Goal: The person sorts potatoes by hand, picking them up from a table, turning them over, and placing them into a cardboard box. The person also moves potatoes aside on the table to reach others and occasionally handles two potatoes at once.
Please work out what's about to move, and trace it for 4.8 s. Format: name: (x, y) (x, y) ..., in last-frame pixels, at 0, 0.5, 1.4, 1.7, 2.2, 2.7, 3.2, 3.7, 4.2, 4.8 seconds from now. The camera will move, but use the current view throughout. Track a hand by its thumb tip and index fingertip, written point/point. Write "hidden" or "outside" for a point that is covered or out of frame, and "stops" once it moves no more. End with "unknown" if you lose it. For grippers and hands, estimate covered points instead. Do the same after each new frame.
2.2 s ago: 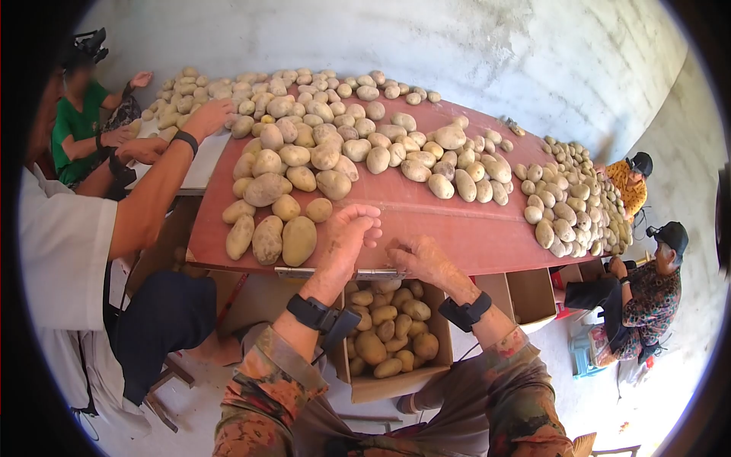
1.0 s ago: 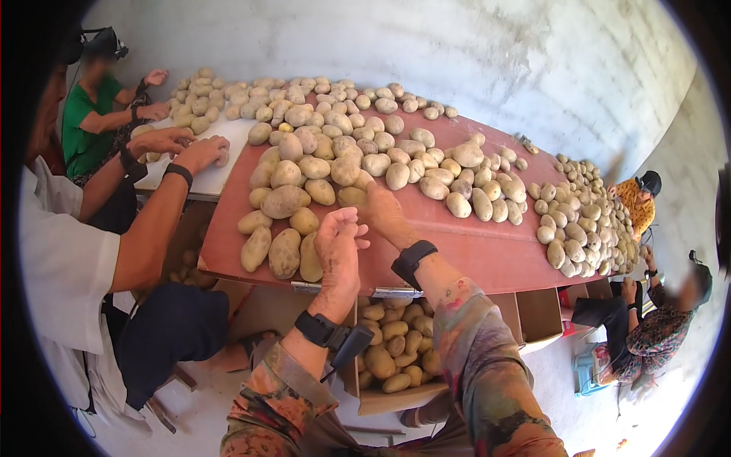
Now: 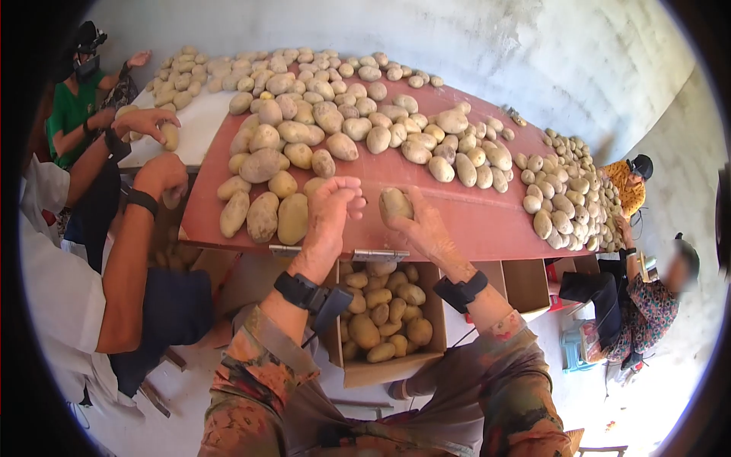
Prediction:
oval tan potato: (395, 206) (374, 303) hidden hidden hidden hidden hidden hidden hidden hidden
oval tan potato: (323, 163) (323, 163) (323, 163) (323, 163) (331, 163) (381, 226) (380, 299) hidden hidden hidden
left hand: (351, 190)/(357, 184) (350, 193)/(358, 185) (326, 189)/(323, 177) (316, 184)/(310, 173) (325, 187)/(320, 175) (328, 188)/(322, 175) (320, 180)/(319, 170) (328, 181)/(325, 172) (332, 187)/(333, 176) (330, 182)/(331, 173)
right hand: (389, 223)/(396, 196) (376, 314)/(368, 284) (354, 197)/(345, 172) (322, 193)/(310, 176) (329, 168)/(329, 156) (385, 231)/(380, 214) (387, 304)/(373, 290) (366, 290)/(358, 279) (364, 200)/(361, 177) (335, 154)/(332, 140)

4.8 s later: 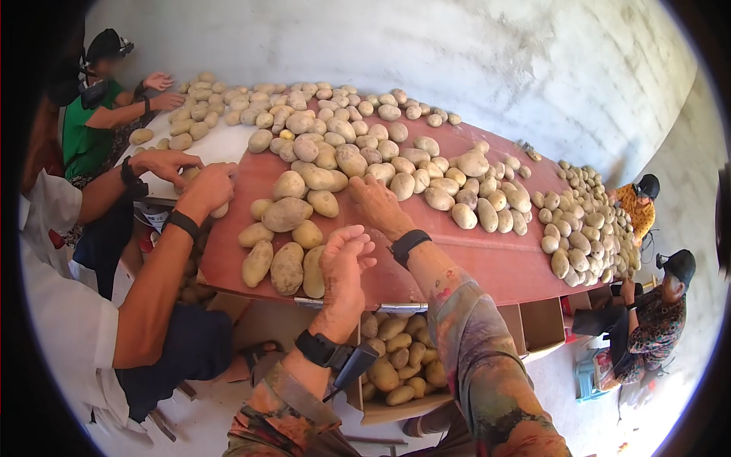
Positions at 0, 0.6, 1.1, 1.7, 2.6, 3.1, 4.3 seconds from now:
pinkish tan potato: (360, 191) (403, 244) (412, 337) hidden hidden hidden hidden
small round potato: hidden hidden (341, 243) (341, 243) (410, 332) hidden hidden
left hand: (359, 238)/(359, 228) (346, 237)/(350, 227) (409, 273)/(415, 271) (390, 258)/(400, 255) (360, 240)/(368, 238) (370, 251)/(382, 248) (355, 240)/(365, 235)
right hand: (360, 202)/(357, 187) (401, 263)/(401, 233) (410, 351)/(409, 324) (355, 259)/(348, 238) (409, 350)/(410, 321) (409, 359)/(409, 345) (332, 264)/(336, 254)

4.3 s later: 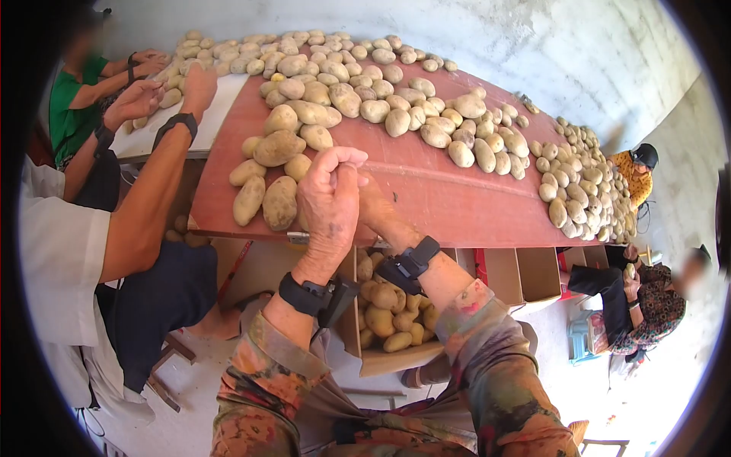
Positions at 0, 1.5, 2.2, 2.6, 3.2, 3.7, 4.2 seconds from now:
large yellowish potato: (306, 213) (408, 275) hidden hidden hidden hidden hidden
pale oval potato: (460, 153) (460, 153) (460, 153) (458, 150) (458, 187) (420, 286) hidden
left hand: (350, 162)/(360, 156) (372, 178)/(383, 176) (383, 184)/(393, 184) (381, 182)/(393, 181) (382, 183)/(393, 181) (385, 185)/(396, 184) (386, 189)/(398, 187)
right hand: (326, 196)/(330, 187) (396, 278)/(385, 262) (444, 187)/(448, 166) (449, 171)/(448, 152) (454, 205)/(451, 191) (431, 313)/(420, 301) (430, 329)/(423, 315)

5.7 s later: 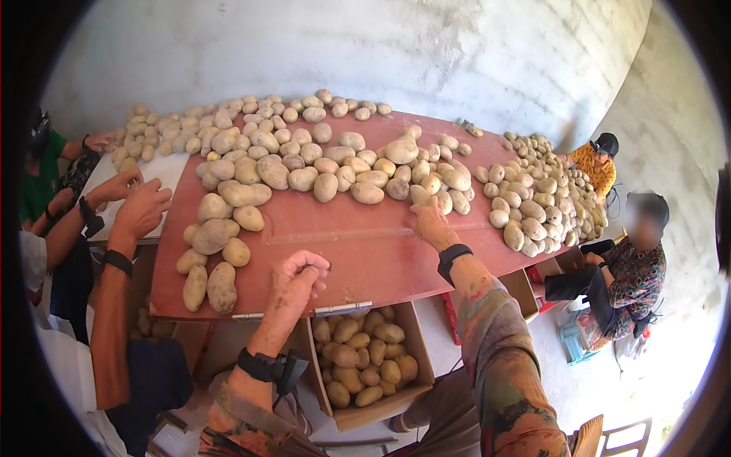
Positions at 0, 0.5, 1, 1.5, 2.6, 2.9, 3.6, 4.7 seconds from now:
pale oblong potato: (420, 198) (421, 252) (424, 254) (402, 328) hidden hidden hidden hidden
plump beige potato: (367, 193) (367, 193) (367, 193) (367, 193) (367, 193) (367, 193) (365, 192) (360, 209)
slender yellowish potato: (372, 178) (372, 178) (372, 178) (372, 178) (372, 178) (372, 178) (366, 177) (367, 196)
left hand: (313, 269)/(325, 267) (315, 272)/(326, 270) (311, 272)/(322, 269) (313, 274)/(325, 270) (323, 278)/(335, 275) (326, 278)/(337, 275) (323, 285)/(333, 285) (330, 287)/(340, 288)
right hand: (414, 225)/(410, 210) (418, 259)/(418, 238) (421, 274)/(420, 238) (410, 353)/(393, 316) (383, 282)/(382, 264) (383, 245)/(387, 216) (362, 209)/(369, 170) (364, 230)/(367, 196)

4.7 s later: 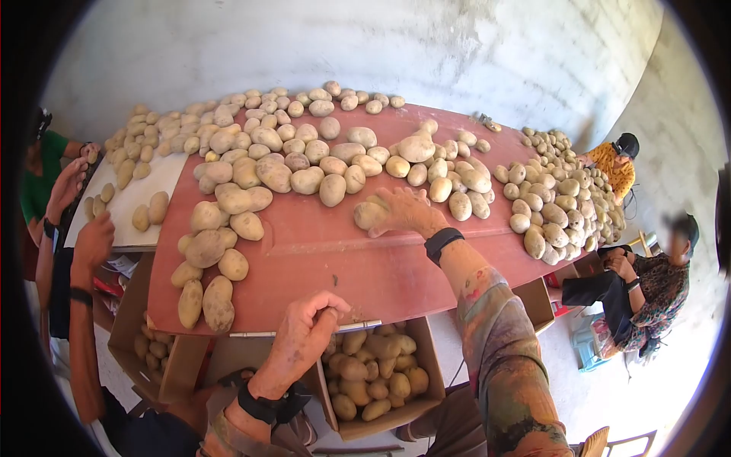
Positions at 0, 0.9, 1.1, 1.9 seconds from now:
plump beige potato: (370, 215) hidden hidden (355, 345)
slender yellowish potato: (378, 201) (354, 252) (349, 258) (364, 267)
left hand: (332, 312)/(344, 312) (311, 293)/(322, 287) (308, 292)/(320, 286) (300, 291)/(313, 287)
right hand: (374, 239)/(378, 199) (360, 273)/(360, 238) (353, 279)/(357, 245) (360, 363)/(372, 339)

